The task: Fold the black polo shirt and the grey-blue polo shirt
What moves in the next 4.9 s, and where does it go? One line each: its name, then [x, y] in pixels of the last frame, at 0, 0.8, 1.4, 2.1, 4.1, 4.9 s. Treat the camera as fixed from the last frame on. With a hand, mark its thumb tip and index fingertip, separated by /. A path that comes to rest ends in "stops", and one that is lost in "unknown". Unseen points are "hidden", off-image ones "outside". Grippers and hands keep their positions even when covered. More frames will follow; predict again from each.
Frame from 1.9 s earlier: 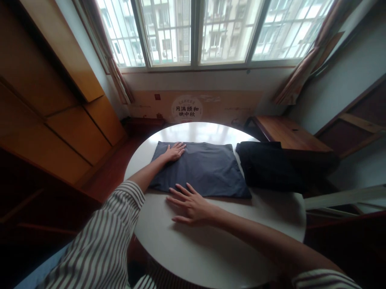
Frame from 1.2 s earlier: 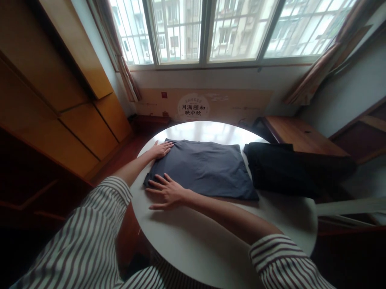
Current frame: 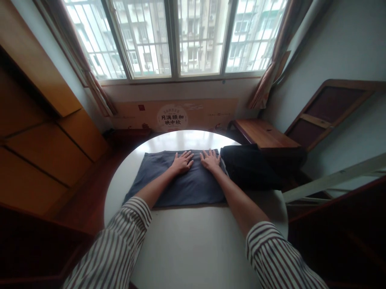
grey-blue polo shirt: [178, 180] [178, 179] [172, 196] [174, 195] [204, 184] [206, 189]
left hand: [193, 160]/[194, 153] [126, 204]/[141, 197] [100, 197]/[112, 189] [149, 168]/[148, 161] [230, 222]/[228, 197] [180, 158]/[178, 157]
right hand: [198, 159]/[200, 153] [235, 199]/[218, 192] [246, 183]/[237, 181] [190, 168]/[185, 160] unknown

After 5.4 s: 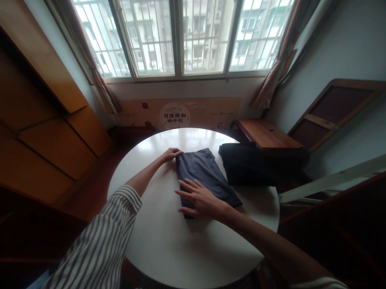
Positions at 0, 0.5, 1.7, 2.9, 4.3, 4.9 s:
grey-blue polo shirt: [204, 178] [204, 185] [204, 185] [199, 188] [194, 175] [191, 155]
left hand: [184, 153]/[182, 156] [200, 157]/[202, 154] [187, 158]/[187, 155] [184, 182]/[172, 167] [177, 164]/[174, 160] [173, 146]/[173, 137]
right hand: [182, 213]/[177, 193] [170, 238]/[166, 209] [171, 210]/[169, 196] [208, 175]/[214, 167] [204, 160]/[208, 152] [203, 143]/[202, 131]

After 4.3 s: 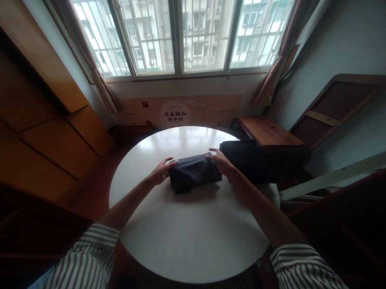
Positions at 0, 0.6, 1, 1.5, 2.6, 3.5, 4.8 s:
grey-blue polo shirt: [194, 173] [191, 152] [187, 174] [188, 183] [189, 184] [189, 195] [192, 197]
left hand: [178, 161]/[174, 158] [173, 144]/[173, 135] [172, 175]/[164, 165] [166, 189]/[166, 190] [173, 154]/[168, 153] [165, 211]/[171, 204] [191, 186]/[190, 179]
right hand: [204, 157]/[208, 149] [203, 140]/[202, 128] [201, 176]/[208, 161] [207, 180]/[208, 182] [189, 153]/[195, 151] [220, 207]/[210, 203] [207, 185]/[210, 171]

